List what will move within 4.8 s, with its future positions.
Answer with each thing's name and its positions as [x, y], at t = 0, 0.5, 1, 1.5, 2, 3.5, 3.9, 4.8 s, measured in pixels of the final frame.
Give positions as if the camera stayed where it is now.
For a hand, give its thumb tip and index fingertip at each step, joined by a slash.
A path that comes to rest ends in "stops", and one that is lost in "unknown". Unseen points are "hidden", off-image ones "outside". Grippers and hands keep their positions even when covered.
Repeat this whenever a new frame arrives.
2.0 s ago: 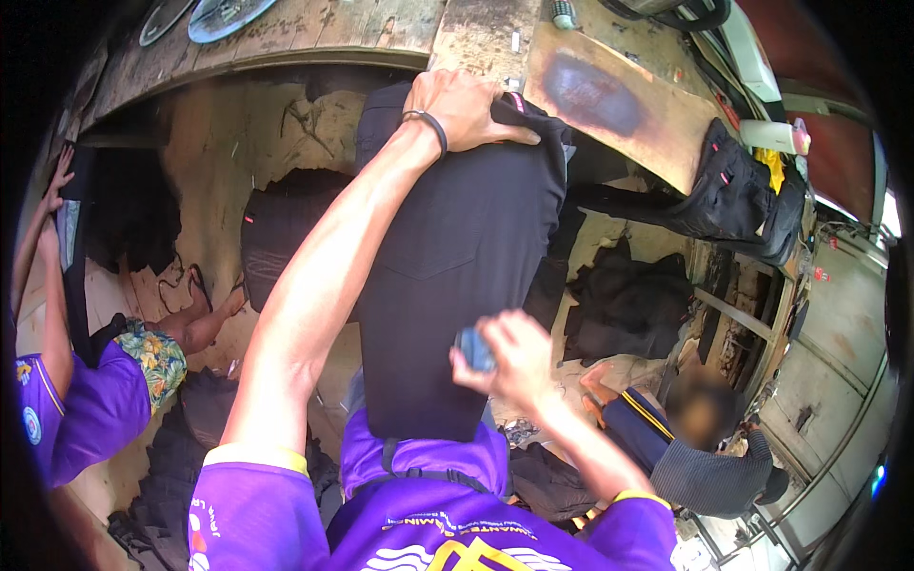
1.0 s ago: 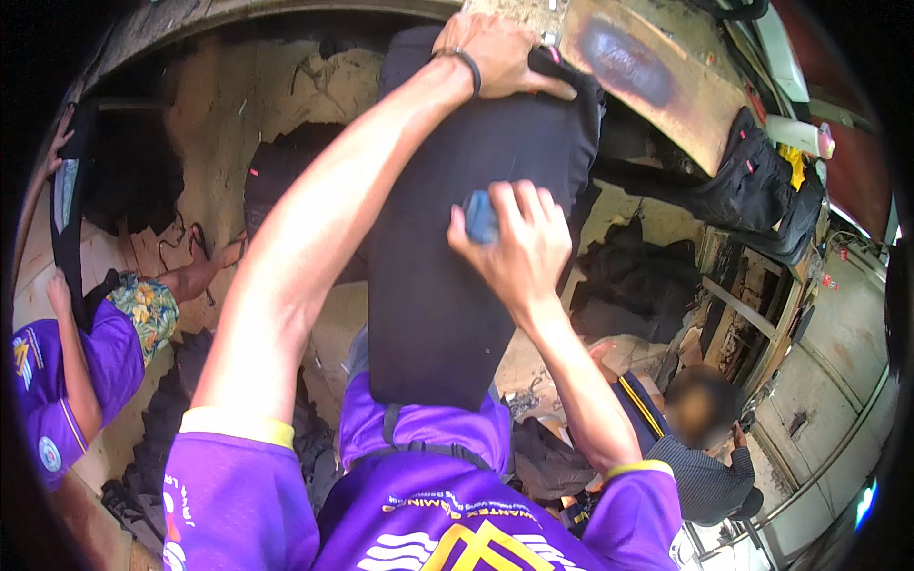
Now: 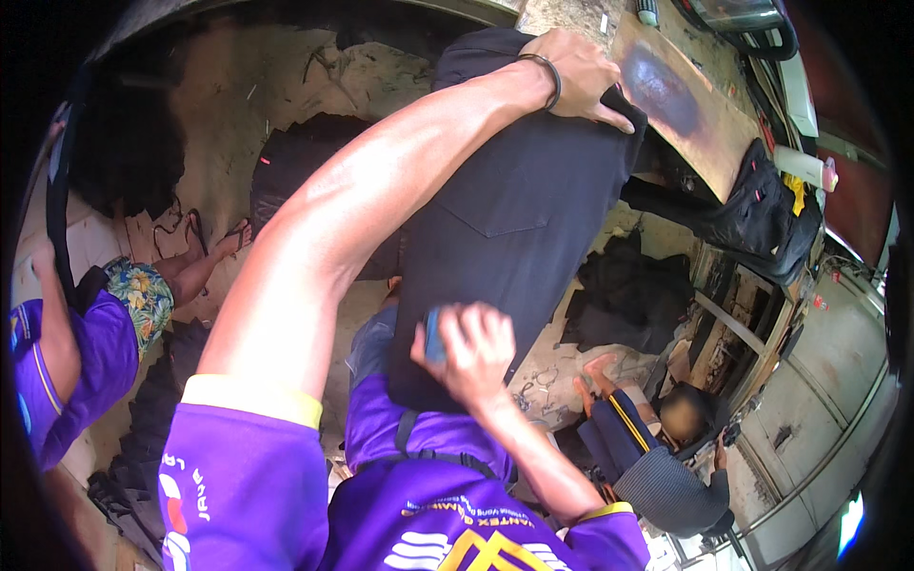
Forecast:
blue sanding block: [436, 335] [419, 362] [493, 406] [463, 430] [481, 433] [570, 247] [605, 250] [449, 270]
black trousers: [493, 236] [493, 233] [488, 236] [463, 277] [438, 336] [478, 234] [484, 233] [482, 214]
left hand: [623, 133]/[594, 87] [633, 139]/[596, 86] [631, 118]/[596, 68] [397, 195]/[395, 199] [333, 329]/[335, 323] [563, 150]/[599, 93] [588, 171]/[605, 118] [594, 193]/[564, 128]
right hand: [426, 327]/[445, 313] [401, 352]/[418, 330] [475, 398]/[516, 376] [453, 424]/[462, 424] [461, 426]/[507, 393] [587, 209]/[583, 209] [591, 231]/[631, 227] [431, 257]/[470, 225]

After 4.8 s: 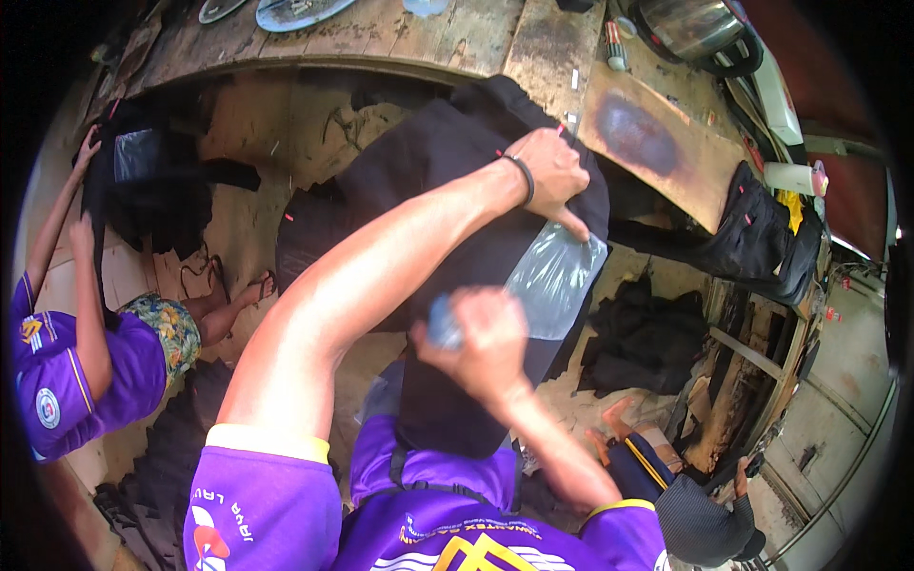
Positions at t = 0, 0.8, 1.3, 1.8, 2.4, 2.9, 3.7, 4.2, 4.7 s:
blue sanding block: [446, 323] [436, 370] [475, 430] [507, 439] [527, 352] [530, 312] [484, 291] [460, 387] [486, 372]
black trousers: [478, 271] [480, 297] [477, 315] [469, 302] [471, 312] [460, 294] [462, 309] [487, 292] [497, 288]
left hand: [577, 244]/[548, 184] [585, 236]/[553, 178] [543, 181]/[505, 138] [402, 430]/[400, 397] [574, 261]/[550, 207] [595, 209]/[560, 168] [610, 213]/[570, 177] [607, 211]/[569, 171] [600, 204]/[563, 163]
right hand: [431, 311]/[462, 282] [414, 366]/[446, 344] [454, 428]/[491, 401] [499, 431]/[534, 388] [542, 327]/[557, 299] [491, 311]/[544, 281] [451, 351]/[474, 327] [448, 382]/[470, 356] [472, 357]/[502, 337]

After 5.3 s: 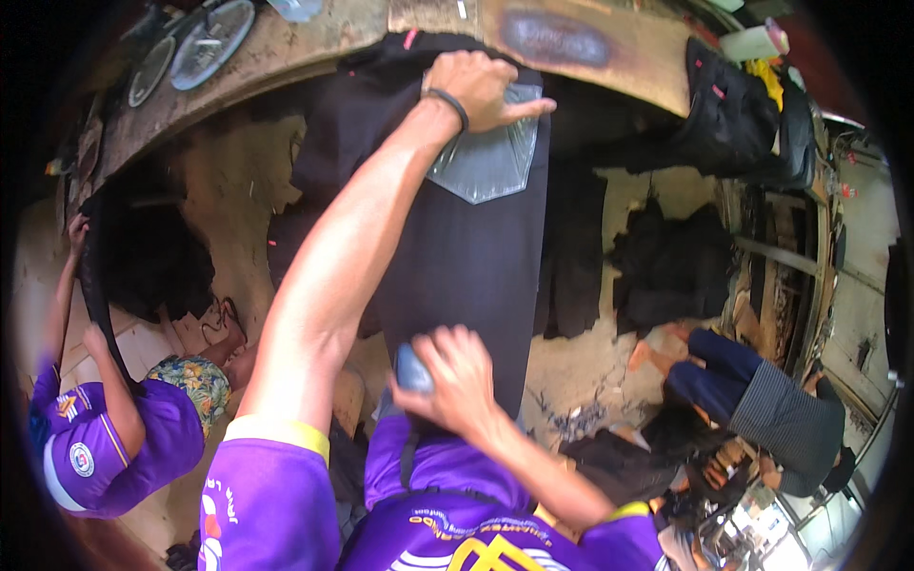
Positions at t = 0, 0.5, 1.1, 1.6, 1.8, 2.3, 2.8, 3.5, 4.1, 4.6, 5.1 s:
blue sanding block: [414, 367] [504, 456] [490, 393] [502, 203] [506, 201] [502, 196] [498, 159] [411, 224] [423, 242] [425, 191] [443, 206]
black trousers: [464, 236] [455, 295] [465, 329] [458, 236] [451, 233] [453, 245] [448, 236] [443, 254] [449, 261] [446, 248] [446, 243]
left hand: [545, 113]/[496, 86] [536, 199]/[489, 185] [379, 327]/[363, 302] [339, 94]/[345, 109] [400, 115]/[375, 98] [452, 155]/[415, 149] [460, 118]/[375, 58] [465, 88]/[386, 55] [466, 80]/[401, 67] [465, 73]/[414, 55] [462, 69]/[402, 62]
right hand: [399, 378]/[417, 336] [495, 446]/[507, 449] [460, 402]/[497, 337] [479, 170]/[521, 122] [490, 160]/[514, 125] [494, 148]/[515, 118] [489, 113]/[516, 99] [415, 260]/[409, 215] [421, 265]/[428, 227] [420, 230]/[431, 189] [446, 261]/[459, 229]

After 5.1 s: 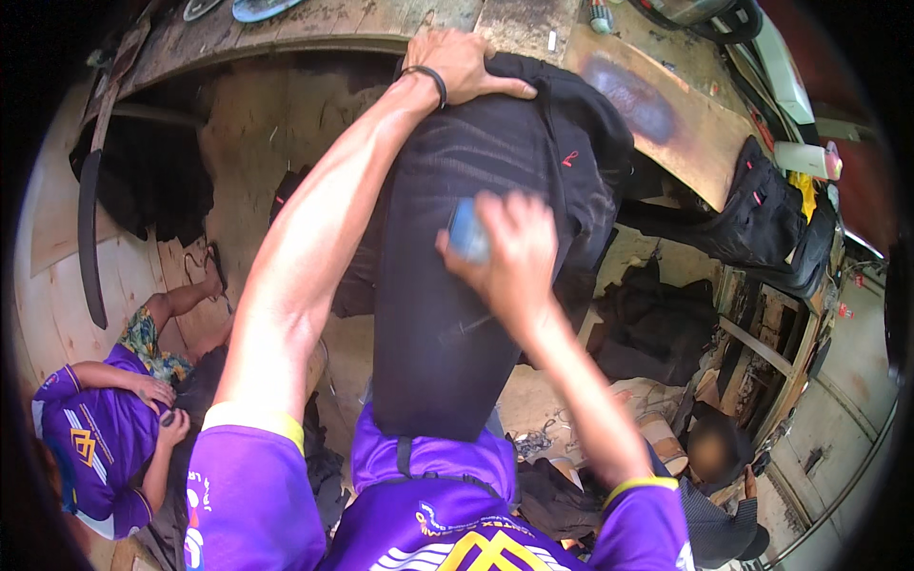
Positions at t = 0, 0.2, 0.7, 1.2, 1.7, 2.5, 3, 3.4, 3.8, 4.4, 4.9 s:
blue sanding block: [467, 230] [425, 424] [441, 399] [461, 196] [447, 265] [467, 455] [463, 464] [479, 449] [497, 452] [507, 505] [614, 360]
black trousers: [457, 264] [466, 247] [471, 244] [465, 266] [464, 287] [485, 245] [457, 289] [455, 301] [455, 335] [512, 447] [574, 380]
left hand: [531, 99]/[473, 68] [532, 98]/[469, 70] [533, 95]/[471, 65] [535, 88]/[473, 55] [533, 89]/[473, 55] [545, 91]/[483, 58] [385, 209]/[384, 196] [402, 212]/[388, 188] [378, 365]/[384, 343] [463, 473]/[481, 451] [587, 383]/[605, 350]
right hand: [453, 283]/[476, 257] [411, 408]/[422, 379] [435, 374]/[456, 345] [424, 297]/[447, 263] [420, 304]/[448, 274] [458, 444]/[487, 414] [447, 468]/[462, 459] [466, 448]/[482, 438] [501, 433]/[513, 416] [537, 488]/[530, 480] [644, 352]/[657, 355]

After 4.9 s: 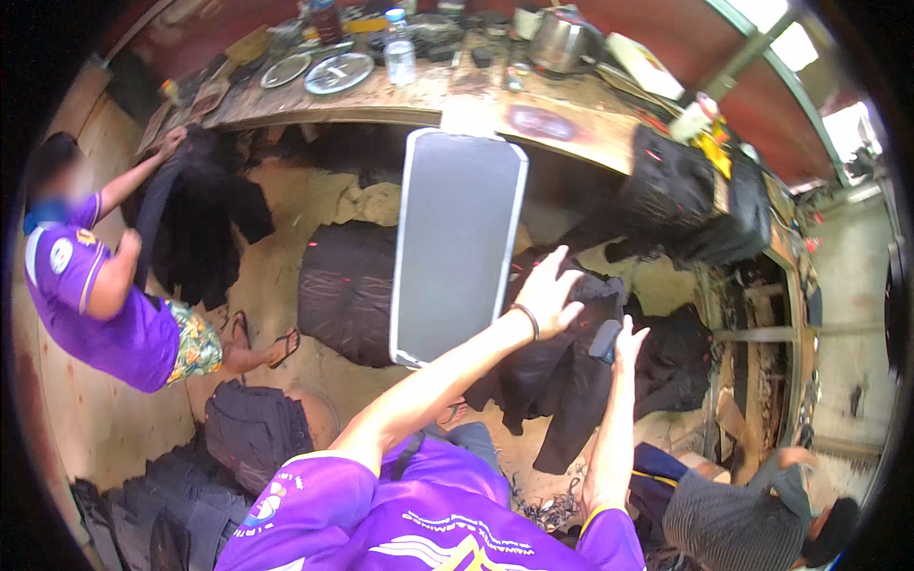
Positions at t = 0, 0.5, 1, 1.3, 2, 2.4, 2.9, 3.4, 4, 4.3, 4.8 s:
blue sanding block: [606, 340] [543, 387] [478, 429] [431, 425] [542, 253] [533, 262] [498, 294] [494, 291] [488, 288] [486, 286] [520, 279]
black trousers: [574, 364] [546, 332] stops
black trousers: [347, 290] [347, 290] [315, 283] [409, 414] [452, 294] [457, 279] [448, 254] [416, 236] [426, 262] [445, 255] [447, 263]
left hand: [570, 308]/[572, 270] [367, 273]/[361, 250] [353, 326]/[360, 300] [415, 441]/[415, 421] [446, 216]/[433, 194] [514, 245]/[510, 193] [421, 190]/[412, 184] [362, 341]/[359, 338] [487, 209]/[484, 183] [482, 215]/[466, 195] [491, 196]/[495, 167]
right hand: [626, 315]/[643, 326] [506, 438]/[522, 428] [471, 416]/[487, 414] [432, 446]/[437, 428] [510, 248]/[541, 247] [523, 229]/[539, 243] [493, 247]/[514, 247] [460, 238]/[484, 233] [479, 251]/[482, 259] [494, 252]/[506, 258] [491, 244]/[516, 255]

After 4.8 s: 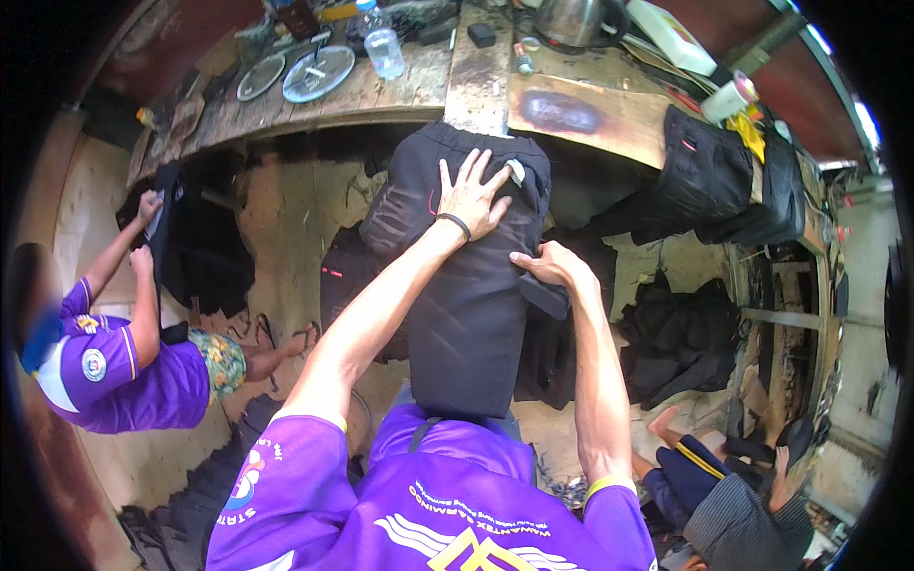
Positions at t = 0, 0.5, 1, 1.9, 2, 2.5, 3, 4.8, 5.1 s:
blue sanding block: [543, 295] [541, 249] [443, 258] [458, 252] [445, 337] [460, 331] [454, 370] [492, 427] [467, 370]
black trousers: [464, 278] [468, 273] [461, 266] [464, 273] [476, 262] [475, 267] [476, 264] [474, 363] [473, 330]
left hand: [508, 204]/[510, 171] [523, 183]/[509, 145] [527, 178]/[506, 138] [526, 175]/[501, 140] [528, 174]/[502, 140] [528, 172]/[501, 138] [529, 171]/[499, 138] [372, 316]/[366, 294] [445, 303]/[403, 291]
right hand: [510, 261]/[538, 265] [501, 240]/[535, 235] [442, 281]/[445, 237] [451, 281]/[459, 248] [443, 344]/[449, 312] [462, 332]/[464, 301] [451, 364]/[447, 332] [472, 437]/[509, 384] [441, 376]/[478, 324]

